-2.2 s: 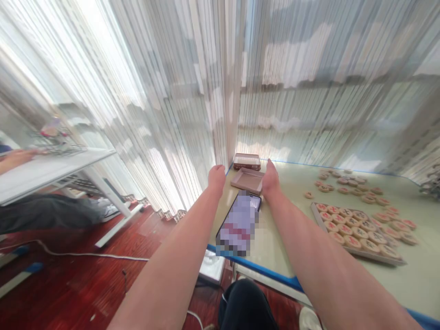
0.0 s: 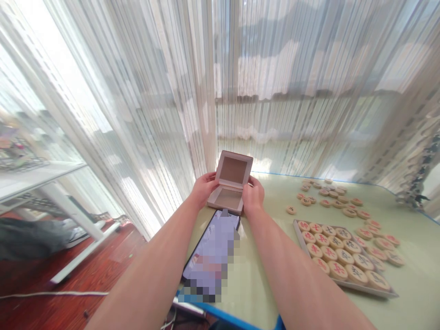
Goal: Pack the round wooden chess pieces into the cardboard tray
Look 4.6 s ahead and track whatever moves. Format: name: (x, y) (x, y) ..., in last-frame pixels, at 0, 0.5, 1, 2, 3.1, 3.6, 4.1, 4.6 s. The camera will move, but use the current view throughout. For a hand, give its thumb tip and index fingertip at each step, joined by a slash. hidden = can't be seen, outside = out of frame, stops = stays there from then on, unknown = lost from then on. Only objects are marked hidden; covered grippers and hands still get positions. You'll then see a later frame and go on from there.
printed cardboard box lid: (234, 171) (231, 169) (229, 178) (224, 173) (229, 178) (223, 180) (226, 182) (227, 180)
left hand: (221, 181)/(220, 173) (215, 175)/(213, 169) (214, 173)/(218, 171) (222, 172)/(229, 173) (207, 172)/(216, 170) (202, 166)/(211, 174) (209, 172)/(210, 168) (217, 174)/(208, 160)
right hand: (247, 185)/(244, 177) (245, 176)/(239, 179) (243, 181)/(244, 168) (237, 183)/(232, 174) (240, 177)/(250, 168) (235, 179)/(241, 177) (240, 177)/(241, 172) (242, 175)/(238, 171)

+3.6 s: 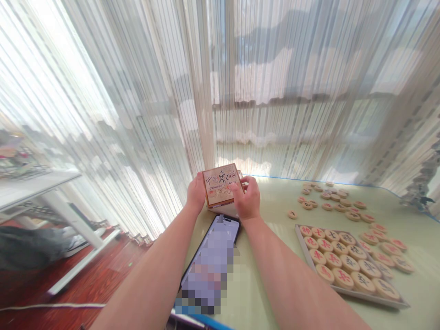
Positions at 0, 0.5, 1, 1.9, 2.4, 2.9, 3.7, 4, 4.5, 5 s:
printed cardboard box lid: (222, 185) (225, 187) (226, 185) (227, 183) (225, 186) (226, 187) (240, 192) (295, 215) (381, 244) (351, 241)
left hand: (201, 171)/(210, 179) (208, 177)/(209, 172) (216, 178)/(207, 165) (224, 181)/(216, 169) (223, 184)/(210, 166) (222, 184)/(209, 167) (234, 189)/(216, 161) (291, 212)/(260, 170) (377, 231)/(345, 196) (341, 223)/(325, 205)
right hand: (234, 184)/(240, 181) (240, 182)/(240, 176) (242, 180)/(237, 175) (239, 179)/(250, 169) (240, 180)/(236, 175) (240, 179)/(241, 172) (264, 184)/(252, 171) (336, 213)/(317, 187) (426, 249)/(394, 219) (379, 243)/(359, 222)

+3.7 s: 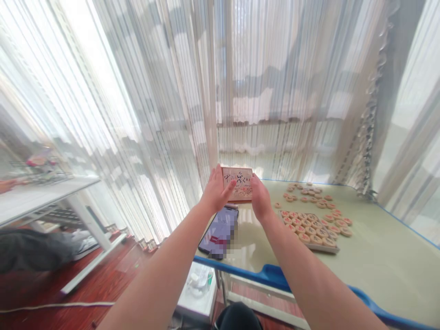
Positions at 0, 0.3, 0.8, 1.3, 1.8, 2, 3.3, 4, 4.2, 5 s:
printed cardboard box lid: (237, 184) (269, 195) (322, 212) (310, 216) (308, 223) (307, 226) (302, 224) (301, 225) (303, 227) (297, 242)
cardboard tray filled with chess pieces: (307, 230) (307, 230) (307, 230) (307, 230) (307, 230) (307, 230) (305, 243) (303, 244) (304, 246) hidden
left hand: (233, 181)/(220, 164) (265, 191)/(249, 169) (315, 202)/(304, 186) (300, 202)/(296, 195) (303, 205)/(296, 200) (304, 207)/(296, 199) (298, 225)/(294, 208) (298, 226)/(294, 211) (299, 228)/(294, 212) (289, 243)/(287, 222)
right hand: (252, 178)/(245, 171) (290, 191)/(284, 179) (341, 212)/(333, 199) (323, 213)/(317, 204) (321, 217)/(316, 212) (318, 218)/(315, 214) (311, 228)/(318, 215) (309, 229)/(315, 216) (309, 230)/(316, 216) (312, 240)/(304, 225)

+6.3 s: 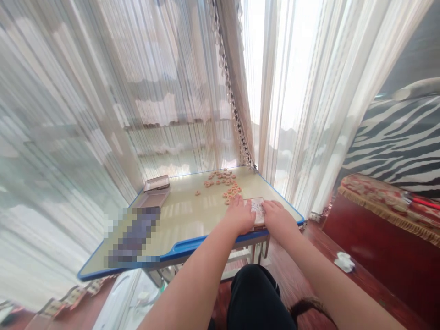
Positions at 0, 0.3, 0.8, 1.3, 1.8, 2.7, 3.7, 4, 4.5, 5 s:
printed cardboard box lid: (256, 213) (260, 199) (253, 186) (245, 179) (242, 172) (241, 169) stops
bunch of round wooden chess pieces: (225, 185) (225, 185) (225, 185) (225, 185) (225, 185) (225, 185) (230, 190) (230, 189) (223, 188) (212, 190)
left hand: (257, 213)/(253, 202) (259, 197)/(257, 192) (252, 187)/(251, 186) (243, 175)/(242, 177) (237, 171)/(237, 172) (237, 169)/(236, 170) (228, 175)/(227, 175) (226, 178)/(227, 179) (209, 183)/(210, 182) (192, 177)/(199, 179)
right hand: (266, 213)/(259, 210) (269, 199)/(264, 201) (259, 185)/(257, 184) (252, 177)/(248, 179) (249, 180)/(243, 175) (244, 179)/(243, 174) (244, 179)/(242, 176) (244, 180)/(242, 177) (231, 187)/(231, 177) (218, 195)/(216, 184)

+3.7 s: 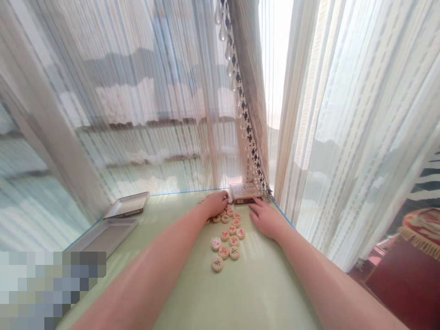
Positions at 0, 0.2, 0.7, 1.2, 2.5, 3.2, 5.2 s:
bunch of round wooden chess pieces: (226, 231) (226, 232) (209, 235) (191, 236) (176, 225) (181, 228) (190, 224)
left hand: (228, 199)/(227, 198) (224, 206)/(226, 206) (193, 216)/(198, 211) (172, 202)/(183, 204) (162, 199)/(179, 200) (170, 198)/(184, 205) (64, 248)/(74, 241)
right hand: (251, 212)/(249, 204) (251, 212)/(249, 205) (227, 228)/(230, 207) (205, 241)/(206, 217) (180, 235)/(189, 213) (185, 228)/(191, 207) (105, 241)/(115, 233)

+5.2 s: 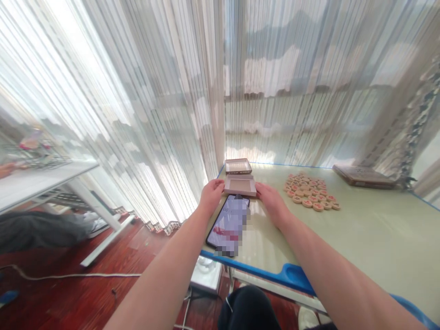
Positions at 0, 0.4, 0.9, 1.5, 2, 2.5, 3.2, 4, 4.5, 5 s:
empty white cardboard tray: (241, 186) (241, 185) (243, 182) (251, 183) (259, 182) (257, 185) (337, 249) (333, 244) stops
left hand: (224, 184)/(224, 182) (225, 189)/(225, 181) (226, 187)/(226, 182) (229, 185)/(231, 183) (228, 187)/(229, 185) (224, 181)/(227, 186) (313, 223)/(314, 213) (295, 187)/(297, 186) (301, 194)/(300, 191) (303, 192)/(302, 191)
right hand: (255, 186)/(253, 183) (257, 187)/(259, 184) (256, 194)/(257, 184) (265, 182)/(261, 183) (275, 181)/(271, 180) (274, 184)/(269, 187) (381, 259)/(381, 278) (321, 192)/(312, 190) (319, 195)/(308, 196) (320, 194)/(311, 197)

